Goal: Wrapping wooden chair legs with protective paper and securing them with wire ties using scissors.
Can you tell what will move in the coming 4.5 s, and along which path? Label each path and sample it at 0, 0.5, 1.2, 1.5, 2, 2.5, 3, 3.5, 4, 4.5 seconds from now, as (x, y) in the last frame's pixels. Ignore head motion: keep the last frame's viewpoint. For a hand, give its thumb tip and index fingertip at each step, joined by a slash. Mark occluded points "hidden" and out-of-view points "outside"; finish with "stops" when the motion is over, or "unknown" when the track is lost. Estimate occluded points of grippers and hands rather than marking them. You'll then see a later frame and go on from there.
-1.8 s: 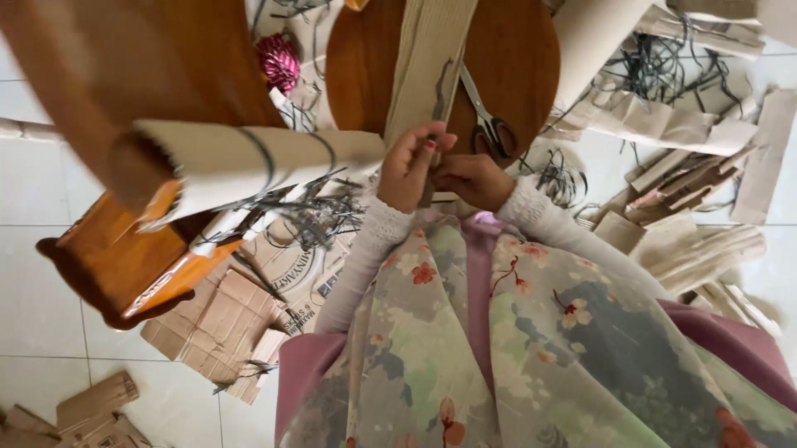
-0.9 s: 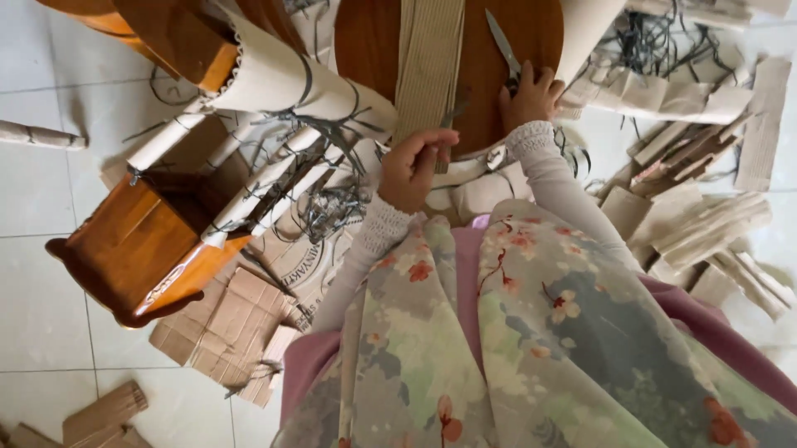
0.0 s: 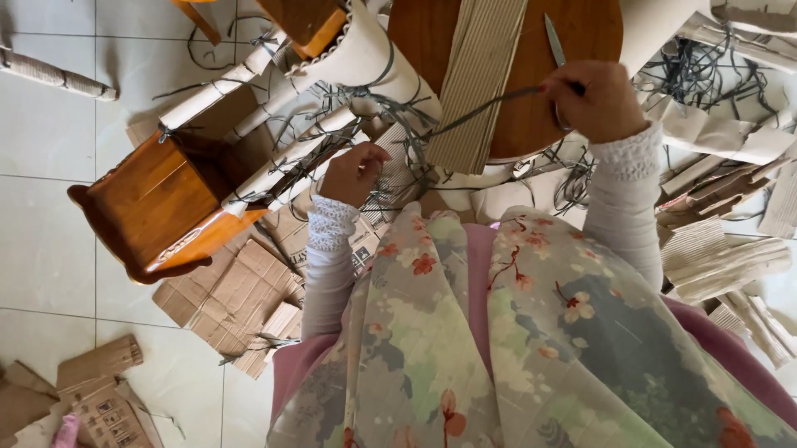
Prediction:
dark grey tie strip: (467, 116) (405, 74) (417, 96) (424, 106) (428, 120) stops
left hand: (375, 161)/(386, 158) (377, 82)/(348, 44) (389, 145)/(389, 141) (423, 155)/(422, 154) (427, 139)/(438, 131) (424, 131)/(435, 131) (415, 131)/(427, 134) (412, 132)/(427, 135) (419, 139)/(431, 145) (414, 137)/(424, 145)
right hand: (548, 84)/(543, 89) (466, 19)/(471, 47) (454, 113)/(446, 108) (462, 133)/(452, 128) (446, 151)/(438, 153) (450, 134)/(438, 127) (452, 131)/(444, 132) (435, 116)/(431, 118) (433, 131)/(428, 124) (448, 119)/(444, 145)

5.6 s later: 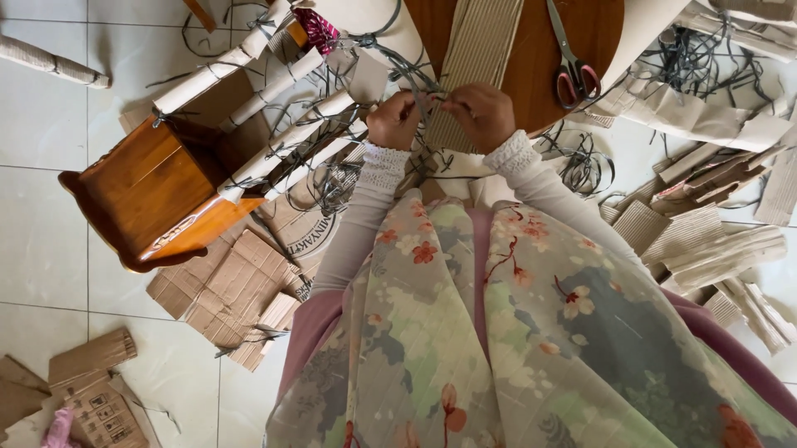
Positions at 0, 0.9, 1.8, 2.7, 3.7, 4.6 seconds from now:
left hand: (423, 100)/(422, 95) (417, 105)/(428, 103) (401, 98)/(413, 101) (401, 101)/(403, 99) (407, 108)/(390, 99) (393, 118)/(381, 114)
right hand: (444, 101)/(450, 107) (505, 61)/(483, 63) (500, 132)/(501, 141) (418, 105)/(419, 109) (418, 106)/(421, 108) (446, 105)/(444, 98)

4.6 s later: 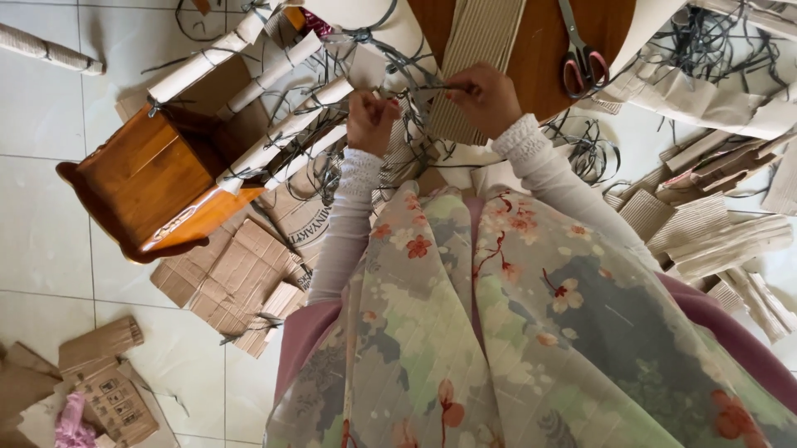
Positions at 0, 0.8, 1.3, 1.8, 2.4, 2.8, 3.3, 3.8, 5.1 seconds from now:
round-seated wooden chair: (446, 37) (446, 37) (446, 37) (446, 37) (446, 37) (446, 37) (446, 37) (451, 2) (493, 0)
red and black scissors: (577, 47) (577, 47) (577, 47) (561, 52) (593, 48) (596, 34) (518, 34) (563, 14) (563, 14)
corrugated paper strip: (482, 44) (482, 44) (487, 18) (515, 8) (541, 3) stops
dark grey tie strip: (417, 87) (467, 79) (430, 95) (411, 99) (421, 98) (404, 73) (394, 64) (398, 59) (398, 59)
left hand: (393, 106)/(380, 102) (456, 145)/(458, 141) (444, 140)/(434, 120) (431, 134)/(434, 121) (424, 131)/(433, 128) (401, 119)/(396, 104) (419, 109)/(378, 86) (445, 133)/(385, 105) (409, 99)/(388, 88)
right hand: (447, 92)/(446, 85) (523, 96)/(548, 64) (468, 119)/(501, 87) (521, 78)/(535, 83) (518, 82)/(565, 66) (532, 64)/(553, 79) (507, 77)/(522, 67) (544, 79)/(562, 94) (572, 65)/(597, 65)

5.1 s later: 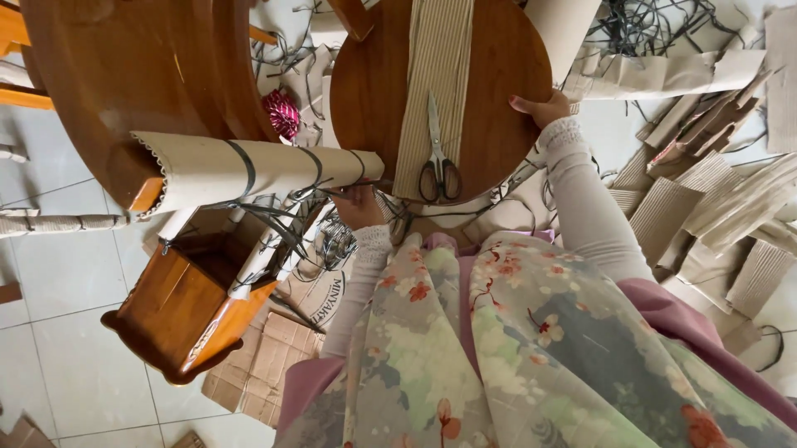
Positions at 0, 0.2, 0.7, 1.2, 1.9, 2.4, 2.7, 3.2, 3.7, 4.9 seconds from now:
round-seated wooden chair: (386, 100) (382, 102) (428, 110) (432, 111) (422, 105) (424, 122) (422, 126) (420, 117) (410, 135) (430, 139)
left hand: (365, 179)/(344, 175) (358, 172)/(335, 171) (324, 133)/(302, 116) (413, 213)/(404, 205) (380, 173)/(349, 170) (352, 173)/(329, 167) (359, 187)/(331, 185) (397, 212)/(372, 209) (349, 200)/(330, 199) (354, 183)/(331, 178)
right hand: (499, 102)/(526, 91) (501, 108)/(526, 99) (481, 187)/(507, 186) (512, 151)/(541, 154) (481, 159)/(495, 163) (453, 218)/(466, 213) (520, 159)/(536, 173) (497, 98)/(511, 96) (491, 155)/(517, 151) (512, 183)/(541, 172)

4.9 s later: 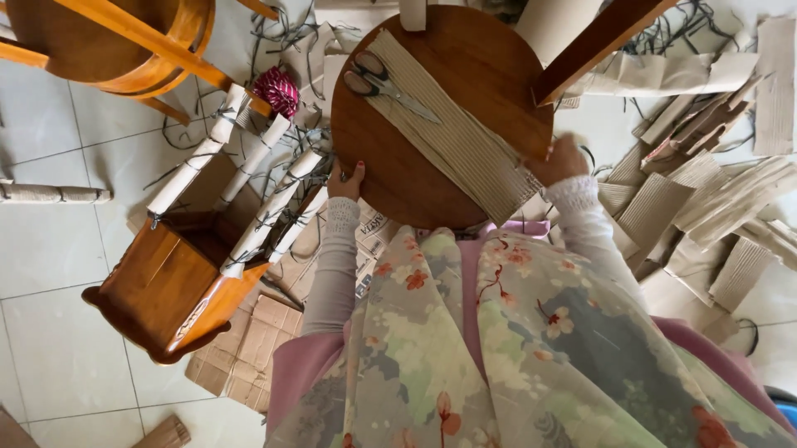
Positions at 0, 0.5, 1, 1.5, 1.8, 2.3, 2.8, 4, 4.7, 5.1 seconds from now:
round-seated wooden chair: (446, 115) (447, 111) (462, 116) (489, 119) (492, 115) (512, 124) (501, 122) stops
dark grey tie strip: hidden hidden hidden hidden hidden hidden hidden (352, 162) (339, 111) (343, 112)
left hand: (363, 159)/(338, 153) (393, 188)/(360, 178) (397, 180)/(368, 164) (406, 158)/(392, 151) (410, 156)/(392, 144) (405, 162)/(384, 146) (389, 200)/(387, 189) (359, 183)/(361, 177) (329, 110)/(324, 95) (333, 125)/(336, 100)
right hand: (523, 164)/(552, 154) (495, 71)/(527, 42) (533, 107)/(529, 96) (557, 122)/(552, 112) (545, 107)/(590, 117) (379, 146)/(381, 125) (373, 142)/(367, 131) unknown

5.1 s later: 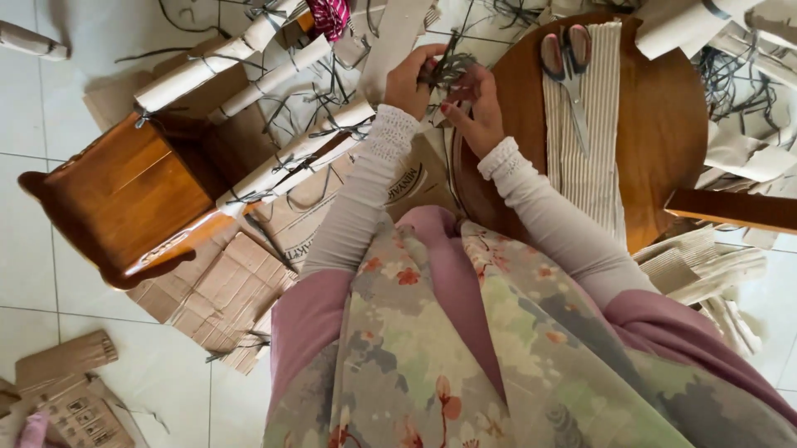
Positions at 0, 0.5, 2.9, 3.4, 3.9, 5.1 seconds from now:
red and black scissors: (572, 85) (572, 85) (555, 138) (580, 102) (557, 107) (532, 136)
dark grey tie strip: (448, 68) (497, 58) hidden (554, 113) (558, 117) (501, 96)
left hand: (422, 77)/(443, 48) (484, 92)/(493, 54) unknown
right hand: (442, 102)/(461, 67) (493, 76)/(496, 85) (593, 128)/(590, 129) (674, 61)/(721, 97) (526, 152)/(544, 138) (496, 173)/(509, 159)

